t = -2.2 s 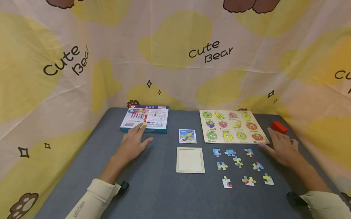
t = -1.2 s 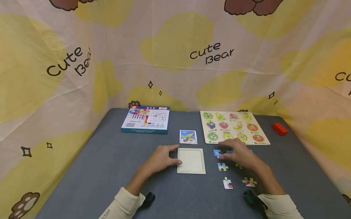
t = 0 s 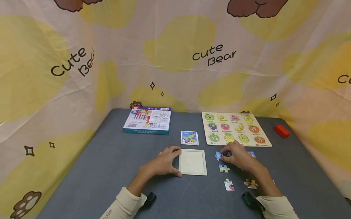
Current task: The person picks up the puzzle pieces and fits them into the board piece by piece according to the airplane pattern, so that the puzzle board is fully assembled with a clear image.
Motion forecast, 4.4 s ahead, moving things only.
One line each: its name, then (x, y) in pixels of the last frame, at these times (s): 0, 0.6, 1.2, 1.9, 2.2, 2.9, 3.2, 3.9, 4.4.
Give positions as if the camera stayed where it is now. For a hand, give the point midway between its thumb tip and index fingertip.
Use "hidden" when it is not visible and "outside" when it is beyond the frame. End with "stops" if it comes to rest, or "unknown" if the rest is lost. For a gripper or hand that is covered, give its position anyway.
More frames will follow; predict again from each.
light blue corner jigsaw piece: (219, 156) (215, 155) (194, 157) (185, 156) stops
right hand: (218, 157) (215, 157) (194, 158) (186, 156) (184, 155) (184, 155) (185, 155) (212, 156) (226, 154)

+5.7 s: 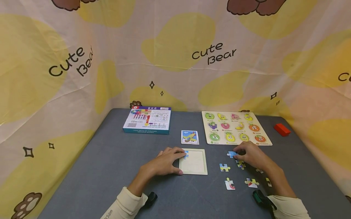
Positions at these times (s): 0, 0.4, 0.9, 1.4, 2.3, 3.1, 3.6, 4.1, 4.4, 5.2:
blue edge jigsaw piece: (232, 155) (231, 153) (218, 154) (201, 155) (191, 154) stops
right hand: (232, 156) (230, 156) (217, 156) (201, 157) (191, 155) (191, 155) (191, 155) (197, 153) (212, 153) (249, 155)

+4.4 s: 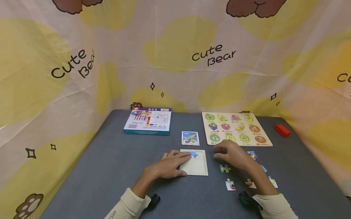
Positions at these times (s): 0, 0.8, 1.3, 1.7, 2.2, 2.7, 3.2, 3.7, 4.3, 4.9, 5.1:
blue and red corner jigsaw piece: (252, 155) (252, 154) (252, 155) (252, 155) (253, 155) (253, 155) (238, 154) (216, 153) (202, 154) stops
right hand: (212, 153) (249, 155) (251, 156) (250, 156) (252, 157) (253, 158) (236, 158) (216, 155) (202, 156) (198, 156) (198, 156)

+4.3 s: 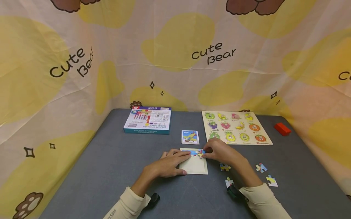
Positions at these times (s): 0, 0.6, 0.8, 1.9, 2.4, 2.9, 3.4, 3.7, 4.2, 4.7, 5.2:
blue and yellow edge jigsaw piece: (225, 167) (225, 167) (225, 167) (225, 167) (225, 167) (225, 167) (224, 167) (224, 166) (224, 166) (219, 163) (203, 161)
right hand: (201, 155) (198, 155) (198, 155) (198, 154) (206, 156) (222, 166) (223, 169) (223, 170) (223, 170) (219, 166) (204, 162)

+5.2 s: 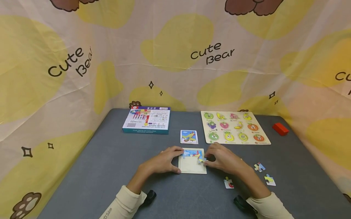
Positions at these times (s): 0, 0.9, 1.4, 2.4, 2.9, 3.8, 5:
blue and yellow edge jigsaw piece: (202, 161) (185, 160) stops
right hand: (203, 162) (186, 161) (185, 161) (185, 161) (185, 161) (216, 159) (239, 165)

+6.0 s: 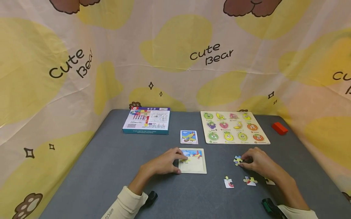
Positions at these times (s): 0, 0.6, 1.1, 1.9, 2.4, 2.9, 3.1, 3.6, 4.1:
yellow and blue center jigsaw piece: (239, 161) (224, 159) (203, 160) (192, 160) stops
right hand: (238, 164) (224, 163) (204, 162) (194, 162) stops

